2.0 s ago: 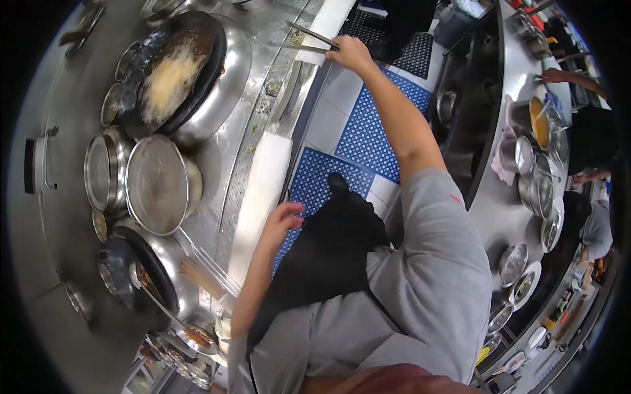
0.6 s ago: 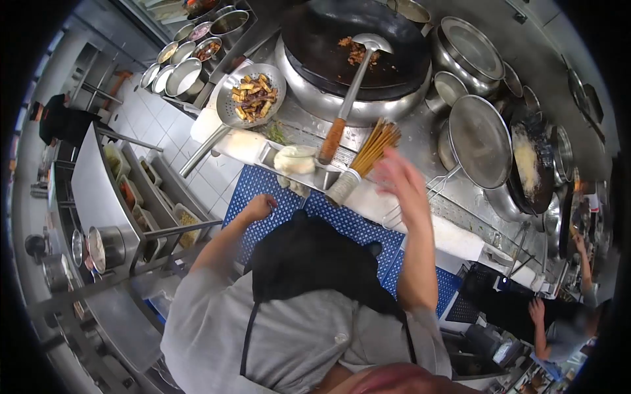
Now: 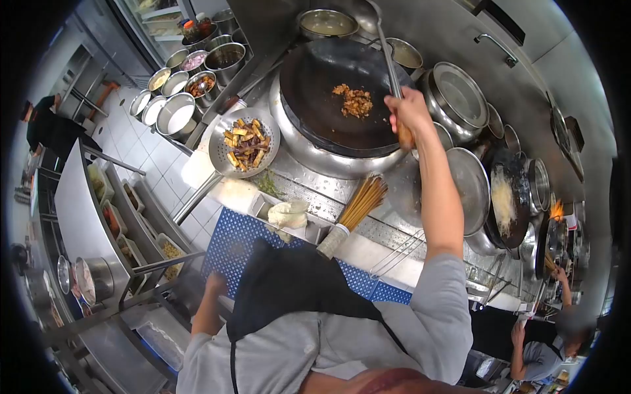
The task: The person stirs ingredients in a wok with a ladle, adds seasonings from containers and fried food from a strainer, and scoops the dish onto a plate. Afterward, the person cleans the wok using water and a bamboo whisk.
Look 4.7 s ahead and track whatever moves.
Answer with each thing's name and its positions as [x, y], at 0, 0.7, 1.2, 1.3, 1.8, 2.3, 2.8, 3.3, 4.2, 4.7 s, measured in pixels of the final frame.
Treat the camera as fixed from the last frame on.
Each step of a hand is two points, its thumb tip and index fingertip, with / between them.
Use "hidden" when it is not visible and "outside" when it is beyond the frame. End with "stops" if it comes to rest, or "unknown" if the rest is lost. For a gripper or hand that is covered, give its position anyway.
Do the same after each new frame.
steel ladle with wooden handle: [391, 74] [323, 29] [351, 40] [367, 59] [388, 138] [351, 126] [370, 130] [353, 135] [367, 118] [380, 148]
left hand: [224, 280]/[225, 281] [179, 250]/[182, 251] [192, 232]/[192, 232] [192, 234]/[193, 233] [150, 198]/[150, 192] [326, 148]/[325, 141] [327, 143]/[324, 140] [328, 142]/[323, 141] [239, 194]/[236, 169] [183, 193]/[183, 179]
right hand: [385, 100]/[388, 97] [321, 31]/[321, 33] [361, 41]/[345, 42] [375, 61]/[361, 63] [375, 163]/[376, 159] [344, 159]/[348, 152] [358, 153]/[361, 150] [359, 181]/[363, 165] [367, 155]/[372, 151] [372, 202]/[383, 178]

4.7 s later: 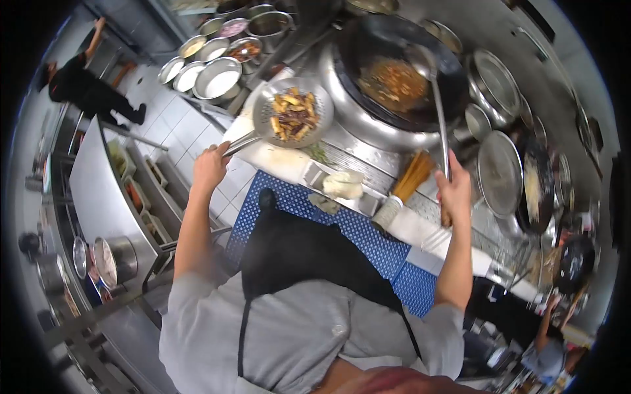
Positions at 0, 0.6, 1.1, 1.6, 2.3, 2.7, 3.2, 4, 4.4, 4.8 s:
steel ladle with wooden handle: [441, 123] [259, 55] [246, 50] [252, 53] [405, 93] [409, 110] [386, 103] [236, 48] [200, 62] [220, 53]
small metal seasoning spoon: hidden [193, 76] [193, 76] [193, 76] hidden hidden hidden [174, 72] [174, 32] [203, 50]
left hand: [226, 160]/[227, 144] [197, 120]/[199, 110] [186, 106]/[188, 100] [188, 117]/[191, 110] [193, 99]/[193, 85] [187, 83]/[187, 78] [171, 62]/[172, 60] [169, 65]/[171, 68] [173, 31]/[174, 30] [202, 45]/[202, 45]
right hand: [437, 173]/[445, 152] [258, 91]/[271, 73] [243, 80]/[249, 72] [250, 84]/[258, 76] [393, 127]/[404, 114] [409, 152]/[419, 133] [351, 153]/[376, 140] [220, 86]/[244, 77] [197, 83]/[206, 81] [204, 86]/[223, 81]

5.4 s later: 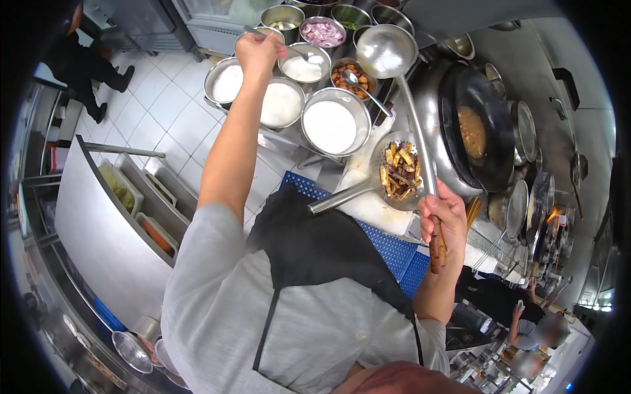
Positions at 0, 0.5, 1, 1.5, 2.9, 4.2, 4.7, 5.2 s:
steel ladle with wooden handle: [417, 133] [378, 114] [380, 105] [382, 104] [495, 183] [499, 203] [504, 177] [505, 200]
small metal seasoning spoon: [286, 47] [248, 38] [255, 42] [254, 41] [313, 86] hidden hidden hidden
left hand: [278, 34]/[275, 37] [244, 30]/[242, 31] [254, 35]/[252, 36] [251, 35]/[250, 36] [288, 91]/[305, 71] [410, 257]/[406, 247] [426, 252]/[423, 245] [411, 259]/[410, 249]
right hand: [429, 195]/[422, 174] [399, 178]/[393, 156] [403, 171]/[396, 153] [403, 171]/[398, 150] [488, 216]/[491, 203] [502, 235]/[500, 220] [504, 203]/[506, 190] [503, 231]/[509, 217]

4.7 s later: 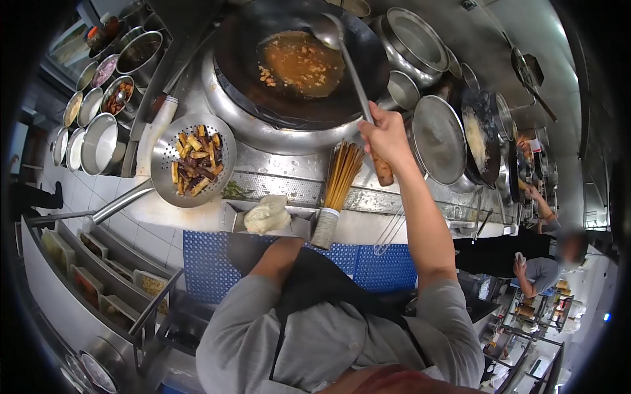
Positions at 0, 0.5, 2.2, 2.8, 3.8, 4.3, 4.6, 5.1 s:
steel ladle with wooden handle: [359, 91] [373, 124] [319, 123] stops
fine mesh skimmer with wire handle: [439, 140] [439, 140] [500, 152] [519, 125] [510, 135] [513, 132] [502, 139] [508, 130]
left hand: [320, 241]/[318, 233] [285, 256]/[286, 243] [216, 256]/[214, 253] [223, 241]/[221, 234] [217, 250]/[217, 246] [223, 251]/[221, 251] [218, 233]/[216, 224] [220, 257]/[217, 260]
right hand: [362, 126]/[367, 107] [383, 175]/[390, 147] [479, 189]/[478, 183] [497, 182]/[493, 176] [490, 177]/[497, 165] [503, 187]/[507, 170] [488, 194]/[491, 181] [498, 175]/[501, 167]

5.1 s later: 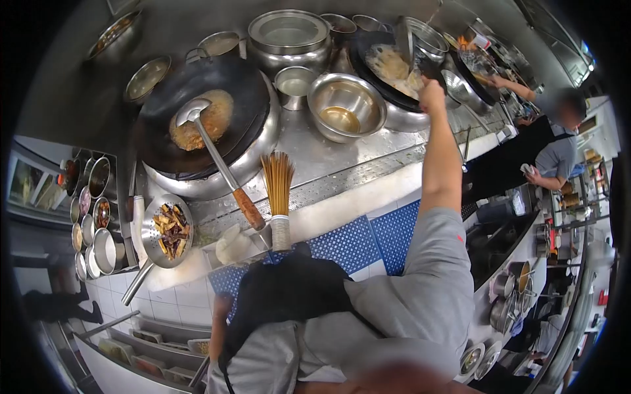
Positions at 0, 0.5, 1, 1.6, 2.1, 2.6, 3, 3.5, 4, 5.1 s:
steel ladle with wooden handle: [219, 161] [219, 161] [215, 145] [202, 126] [215, 159] [227, 138] [197, 140] [199, 147] [166, 145] [167, 162]
fine mesh skimmer with wire handle: [405, 42] [397, 71] stops
dark sauce bottle with orange cap: [68, 181] [68, 181] [68, 181] [68, 181] [68, 181] [68, 181] [68, 181] [67, 182] [73, 178] [51, 183]
left hand: [231, 295]/[231, 299] [237, 300]/[235, 296] [215, 289]/[218, 283] [181, 284]/[182, 282] [200, 179]/[197, 182] [195, 177]/[193, 182] [195, 180]/[191, 174] [72, 191]/[69, 191] [77, 178]/[70, 186] [57, 176]/[47, 187]
right hand: [423, 90]/[425, 80] [405, 113]/[410, 107] [231, 176]/[234, 151] [205, 155]/[212, 137] [236, 184]/[230, 157] [231, 167]/[234, 153] [203, 154]/[204, 149] [202, 178]/[212, 157] [172, 175]/[181, 151] [171, 201]/[186, 176]

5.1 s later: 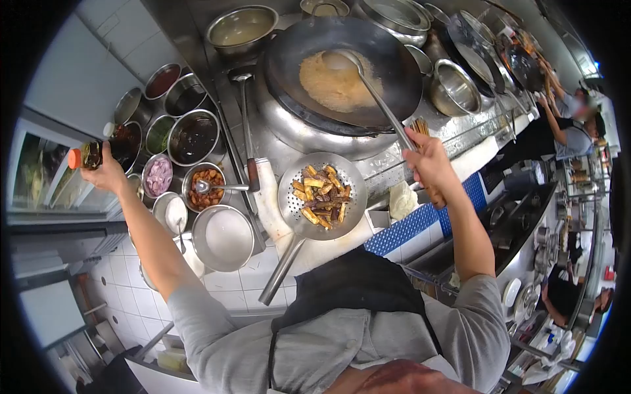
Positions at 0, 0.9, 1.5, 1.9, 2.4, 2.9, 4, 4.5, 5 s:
steel ladle with wooden handle: [385, 111] [439, 142] [408, 115] [402, 120] [389, 106] [420, 103] [433, 127] [444, 113] [449, 89]
dark sauce bottle with orange cap: [90, 157] [333, 95] [102, 140] [99, 150] [118, 154] stops
left hand: [108, 140]/[85, 161] [330, 115]/[334, 79] [126, 128]/[96, 141] [113, 139]/[95, 149] [160, 118]/[144, 116] [412, 131]/[402, 132] [410, 140]/[400, 143] [413, 140]/[404, 142] [411, 133]/[401, 136]
right hand: [406, 153]/[408, 130] [458, 169]/[447, 158] [432, 149]/[423, 131] [415, 144]/[412, 127] [413, 136]/[405, 118] [436, 122]/[423, 107] [447, 134]/[436, 138] [452, 145]/[448, 122] [455, 114]/[454, 95]

